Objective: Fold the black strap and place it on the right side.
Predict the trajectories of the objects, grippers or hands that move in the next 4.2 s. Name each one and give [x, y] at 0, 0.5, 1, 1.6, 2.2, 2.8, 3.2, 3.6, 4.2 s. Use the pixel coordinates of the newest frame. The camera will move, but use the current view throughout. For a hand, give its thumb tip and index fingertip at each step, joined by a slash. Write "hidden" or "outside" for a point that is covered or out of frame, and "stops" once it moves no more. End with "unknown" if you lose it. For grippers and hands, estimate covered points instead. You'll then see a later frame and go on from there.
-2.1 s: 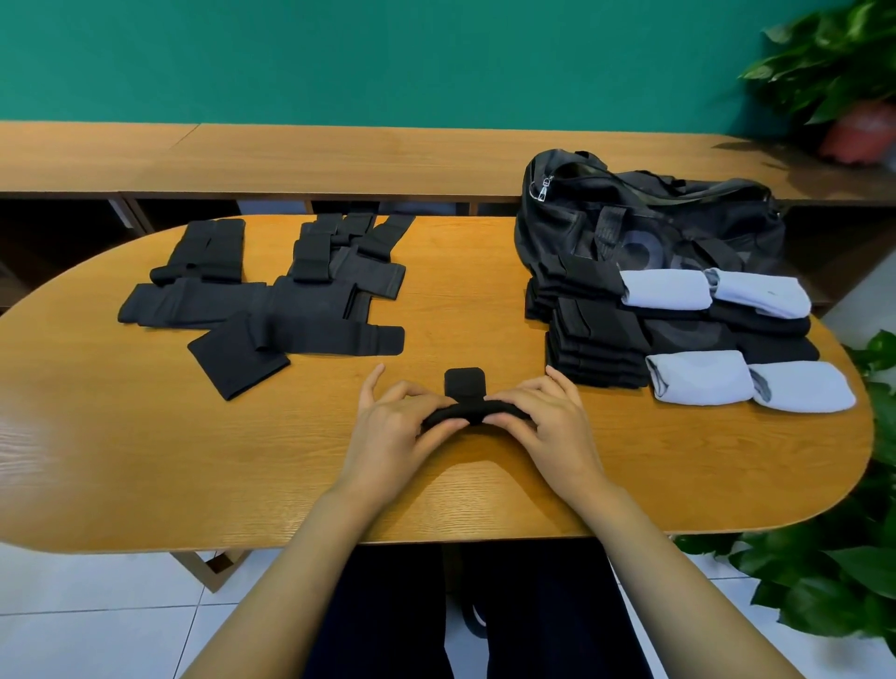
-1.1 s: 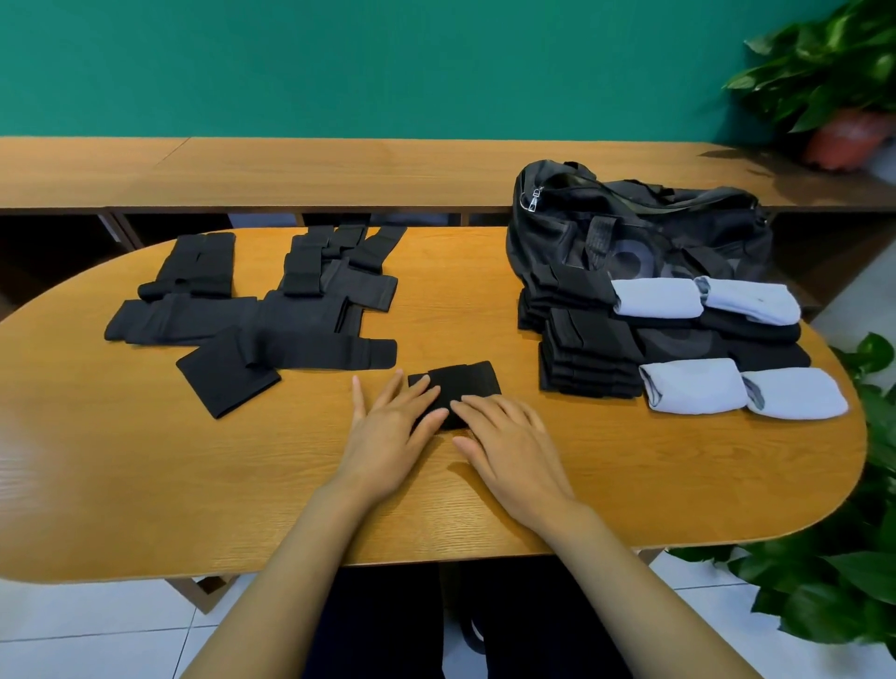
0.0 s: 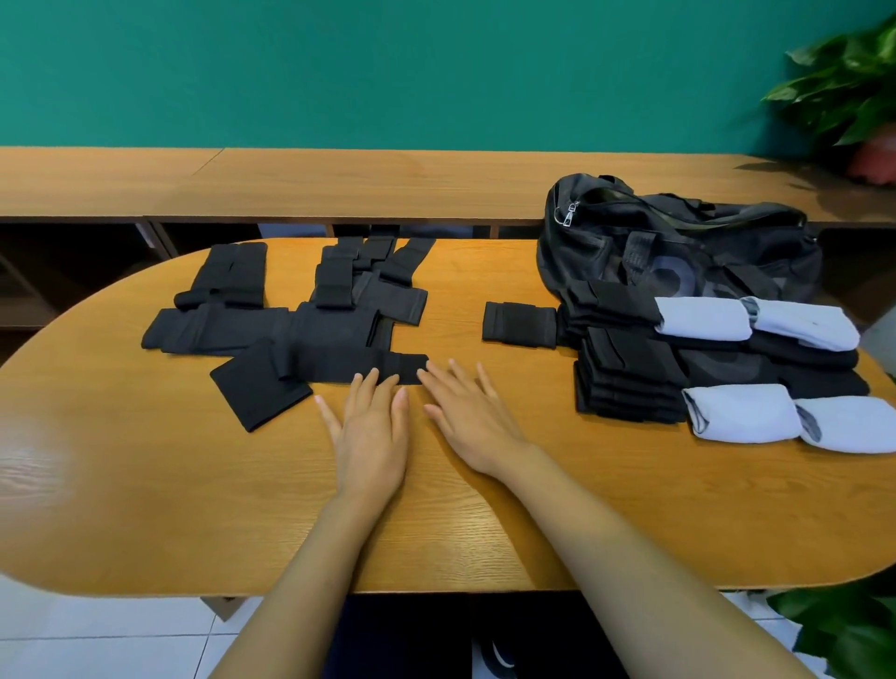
black wrist strap: [273, 378] [334, 394] [442, 452] [491, 478] [476, 483] [473, 462] [465, 458] [466, 461] [485, 458]
left hand: [398, 388]/[392, 372] [365, 421]/[348, 412] [427, 454]/[427, 457] [485, 407]/[506, 403] [464, 403]/[472, 394] [456, 516]/[451, 454] [442, 482]/[447, 449] [447, 497]/[445, 454] [451, 449]/[421, 411]
right hand: [424, 401]/[420, 363] [473, 391]/[480, 371] [478, 465]/[464, 453] [537, 461]/[529, 462] [519, 469]/[517, 477] [516, 457]/[507, 454] [494, 509]/[493, 463] [516, 472]/[510, 457] [520, 427]/[521, 414]

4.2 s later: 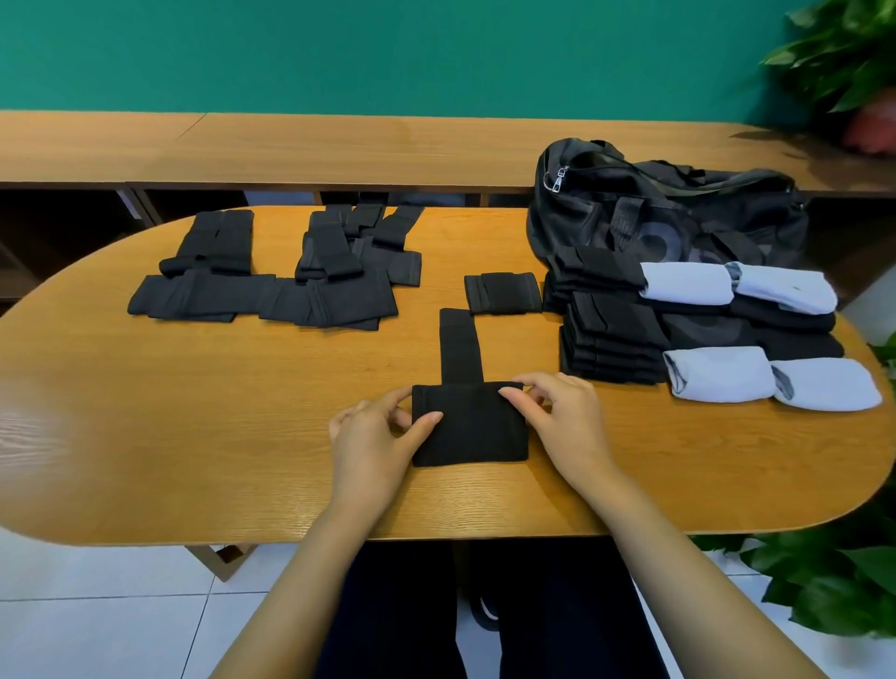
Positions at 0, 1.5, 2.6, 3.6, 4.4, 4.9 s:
black wrist strap: [469, 414] [456, 435] [455, 432] [474, 425] [476, 424] [477, 418]
left hand: [437, 407]/[408, 372] [441, 403]/[440, 394] [431, 386]/[427, 367] [467, 479]/[461, 413] [453, 417]/[451, 420] [449, 377]/[441, 373]
right hand: [504, 386]/[506, 375] [471, 465]/[467, 441] [467, 321]/[500, 304] [485, 452]/[476, 409] [507, 418]/[501, 412] [495, 384]/[503, 392]

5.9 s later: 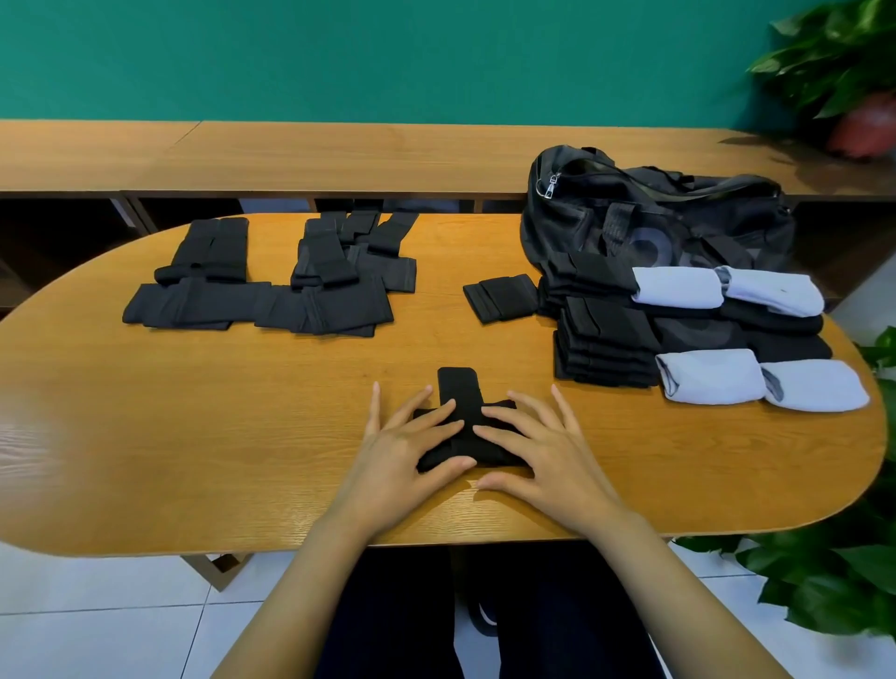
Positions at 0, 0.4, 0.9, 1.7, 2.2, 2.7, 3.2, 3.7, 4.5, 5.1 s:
black wrist strap: [466, 427] [467, 433] [472, 409] [462, 372] [490, 281] [489, 287] [484, 290] [498, 289] stops
black wrist strap: [346, 301] [346, 301] [346, 301] [346, 301] [346, 301] [346, 301] [346, 301] [346, 301] [400, 350] [444, 399]
left hand: [474, 457]/[468, 412] [471, 451]/[462, 432] [458, 380]/[448, 374] [446, 391]/[435, 368] [399, 357]/[389, 339] [404, 358]/[397, 341] [401, 358]/[398, 343] [377, 352]/[381, 341] [325, 354]/[331, 346] [441, 439]/[432, 384]
right hand: [474, 472]/[470, 422] [490, 441]/[483, 429] [479, 383]/[484, 372] [444, 434]/[451, 416] [475, 314]/[496, 295] [460, 321]/[488, 304] [448, 323]/[471, 301] [420, 324]/[432, 296] [424, 391]/[436, 379] [471, 434]/[467, 385]

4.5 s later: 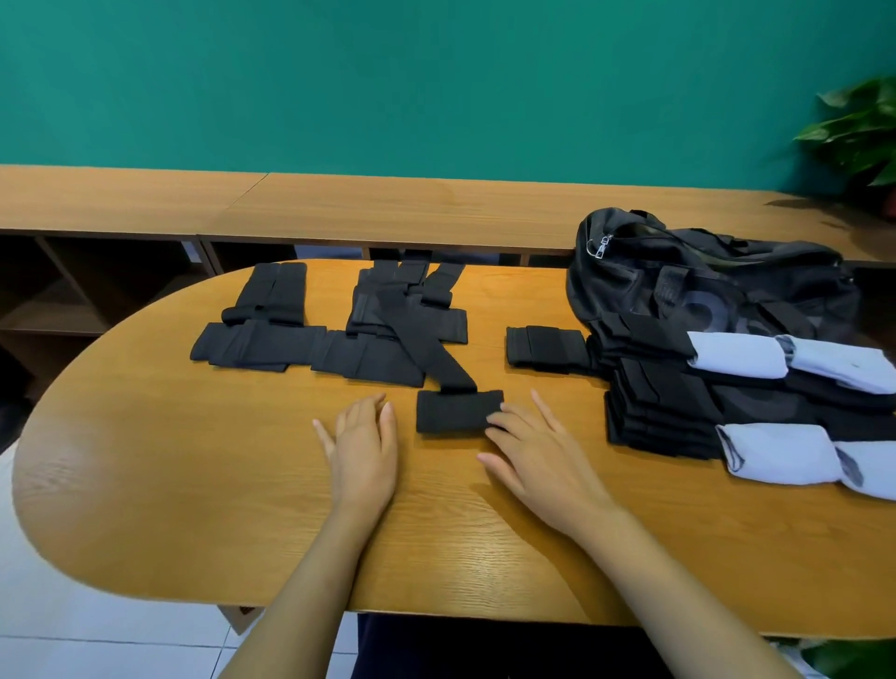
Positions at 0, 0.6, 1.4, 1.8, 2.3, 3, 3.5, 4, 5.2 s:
black wrist strap: [456, 406] [501, 461] [511, 492] [503, 495] [475, 493] [531, 493] [525, 489] [524, 487] [525, 471]
left hand: [382, 405]/[385, 396] [497, 503]/[487, 442] [502, 533]/[488, 486] [465, 510]/[450, 493] [453, 503]/[440, 463] [522, 533]/[503, 459] [518, 534]/[507, 473] [516, 532]/[507, 476] [498, 427]/[489, 420]
right hand: [481, 451]/[488, 436] [528, 500]/[523, 447] [556, 509]/[544, 487] [545, 486]/[540, 464] [483, 459]/[470, 421] [553, 502]/[536, 453] [537, 542]/[526, 481] [545, 526]/[533, 481] [538, 432]/[535, 429]

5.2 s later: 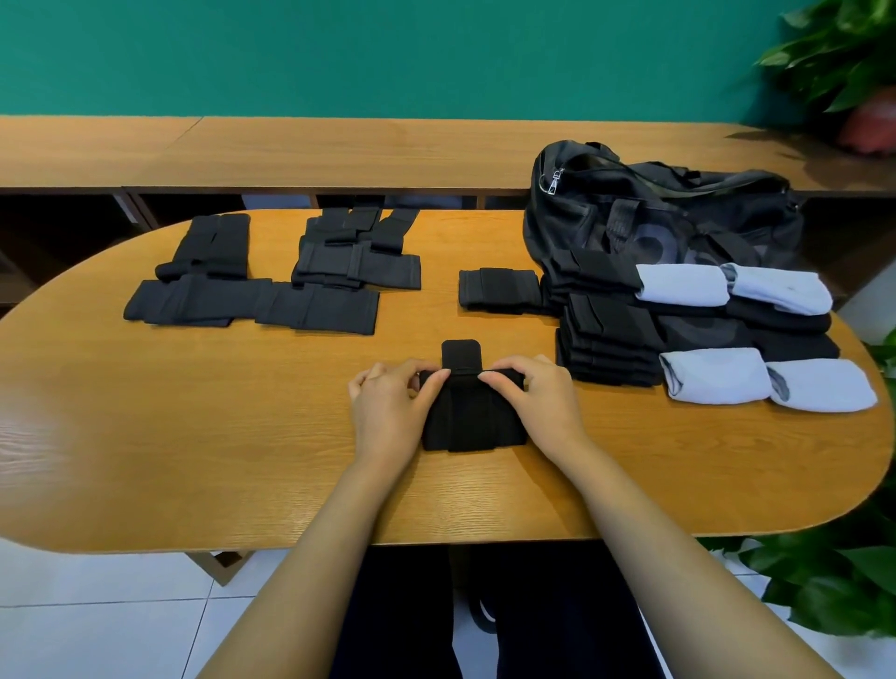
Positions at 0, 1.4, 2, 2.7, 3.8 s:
black wrist strap: [470, 406] [472, 420] [461, 389] [460, 346] [502, 282]
left hand: [442, 366]/[435, 360] [468, 431]/[462, 408] [454, 403]/[426, 347] [409, 358]/[394, 327] [324, 282]/[314, 263]
right hand: [482, 368]/[481, 366] [492, 420]/[482, 411] [483, 401]/[488, 355] [437, 394]/[456, 360] [362, 291]/[369, 268]

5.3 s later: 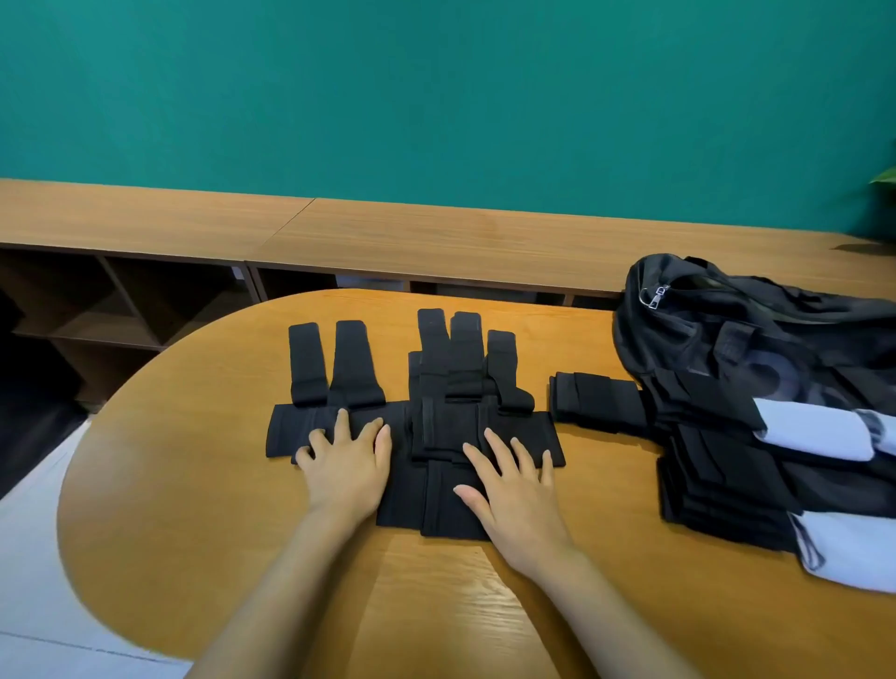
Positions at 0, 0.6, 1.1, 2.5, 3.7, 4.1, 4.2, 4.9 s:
black wrist strap: [522, 430] [533, 454] [530, 471] [540, 529] [570, 566] [567, 572] [565, 569] [575, 575]
pair of overlapping black straps: [333, 413] [329, 431] stops
pile of black straps: [445, 441] [462, 477] [440, 448] stops
left hand: [381, 429]/[377, 415] [496, 512]/[478, 463] [477, 501]/[456, 454] [500, 438]/[497, 415] [545, 547]/[531, 519] [513, 436]/[515, 431] [506, 428]/[508, 412] [567, 616]/[547, 523]
right hand: [466, 486]/[467, 436] [545, 519]/[535, 485] [546, 547]/[546, 486] [512, 443]/[508, 440] [604, 573]/[586, 540] [601, 612]/[578, 579] [602, 611]/[576, 579] [601, 620]/[577, 560]

